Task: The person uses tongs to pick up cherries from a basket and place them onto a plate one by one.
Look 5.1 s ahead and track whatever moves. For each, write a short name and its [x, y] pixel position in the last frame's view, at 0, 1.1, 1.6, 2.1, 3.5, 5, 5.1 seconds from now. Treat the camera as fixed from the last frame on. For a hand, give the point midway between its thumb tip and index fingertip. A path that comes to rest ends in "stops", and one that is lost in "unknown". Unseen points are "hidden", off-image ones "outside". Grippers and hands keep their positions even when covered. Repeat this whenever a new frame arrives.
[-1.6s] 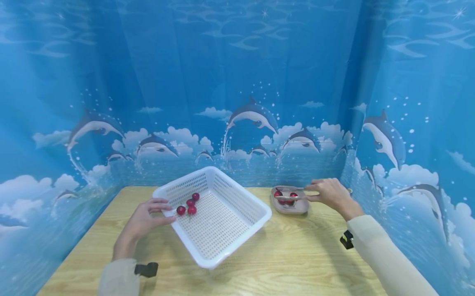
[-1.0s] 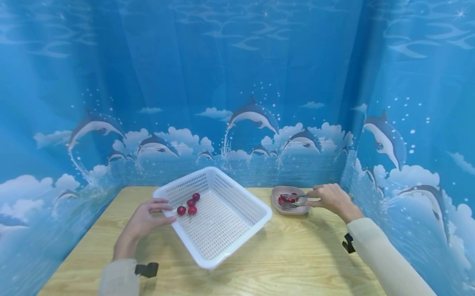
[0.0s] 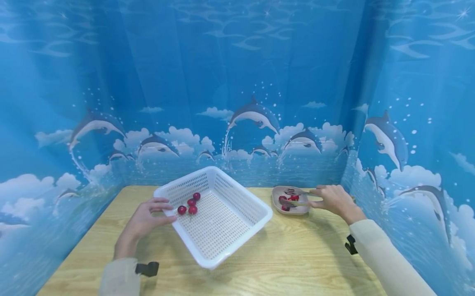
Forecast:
metal tongs: [307, 198] [290, 188] [273, 183] [257, 183] [222, 188] [209, 199] [208, 199]
right hand: [309, 200] [288, 189] [270, 185] [256, 186] [220, 189] [208, 200] [207, 201]

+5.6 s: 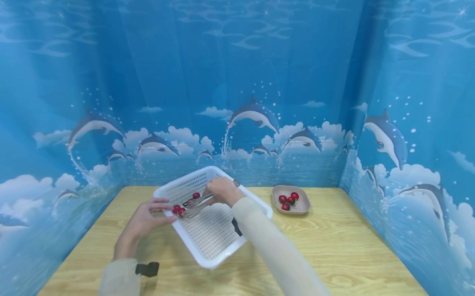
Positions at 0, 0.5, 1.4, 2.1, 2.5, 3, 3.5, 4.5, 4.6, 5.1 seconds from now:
metal tongs: [203, 201] [199, 203] [197, 202] [199, 195] [204, 189] [210, 187] [223, 188] [236, 192] [237, 191] [242, 192]
red cherry: [176, 210] [175, 208] [176, 209] [179, 205] [182, 200] [186, 197] [197, 195] [209, 197] [210, 197] [213, 197]
right hand: [203, 203] [200, 204] [198, 205] [200, 198] [205, 192] [211, 189] [223, 188] [236, 194] [237, 194] [240, 195]

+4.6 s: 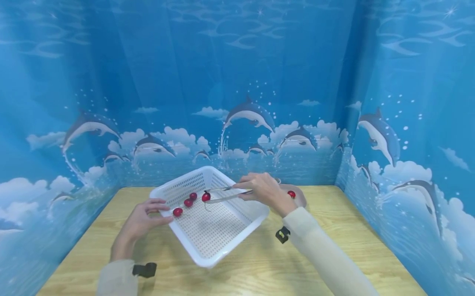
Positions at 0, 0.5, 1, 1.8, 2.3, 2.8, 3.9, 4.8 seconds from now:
metal tongs: [234, 191] [239, 191] [251, 189] [267, 185] [276, 185] [286, 184] [305, 188] [309, 190]
red cherry: [206, 197] [210, 196] [221, 193] [237, 188] [247, 186] [256, 185] [279, 186] [285, 189]
right hand: [233, 193] [237, 194] [249, 192] [266, 188] [275, 187] [285, 187] [303, 189] [308, 191]

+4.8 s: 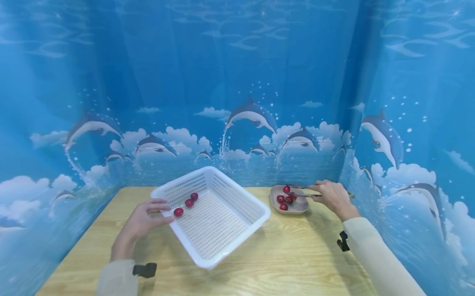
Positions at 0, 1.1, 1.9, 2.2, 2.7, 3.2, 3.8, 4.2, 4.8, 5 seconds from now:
metal tongs: [311, 192] [302, 186] [282, 182] [273, 182] [259, 183] [251, 183] [236, 185] [228, 186] [215, 185] [212, 185]
right hand: [310, 193] [298, 189] [278, 185] [271, 184] [257, 185] [249, 185] [233, 188] [223, 187] [211, 188] [209, 188]

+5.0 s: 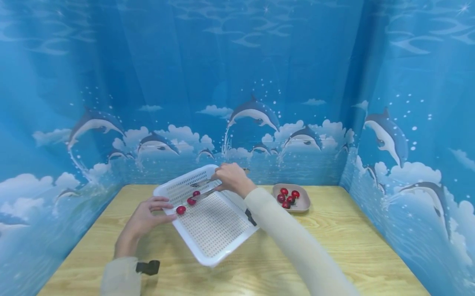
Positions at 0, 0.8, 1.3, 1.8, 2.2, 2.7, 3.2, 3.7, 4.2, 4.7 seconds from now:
metal tongs: [215, 183] [212, 187] [211, 189] [210, 189] [209, 186] [212, 183] [217, 180] [222, 181] [227, 184] [236, 184]
dark red cherry: [196, 194] [196, 194] [197, 194] [195, 194] [194, 193] [195, 189] [196, 185] [199, 188] [202, 189] [209, 188]
right hand: [212, 186] [211, 189] [209, 191] [208, 189] [207, 187] [210, 184] [214, 181] [219, 184] [224, 186] [232, 186]

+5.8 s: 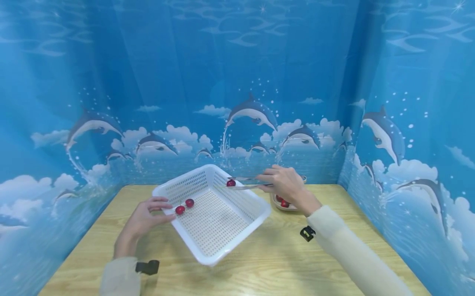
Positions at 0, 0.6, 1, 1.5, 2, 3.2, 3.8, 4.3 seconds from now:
metal tongs: [260, 183] [272, 180] [280, 179] [289, 181] [301, 184] [322, 195] stops
dark red cherry: [231, 183] [241, 181] [249, 180] [258, 179] [270, 181] [295, 192] [296, 194] [297, 205]
right hand: [255, 184] [267, 183] [276, 183] [284, 183] [296, 186] [318, 197] stops

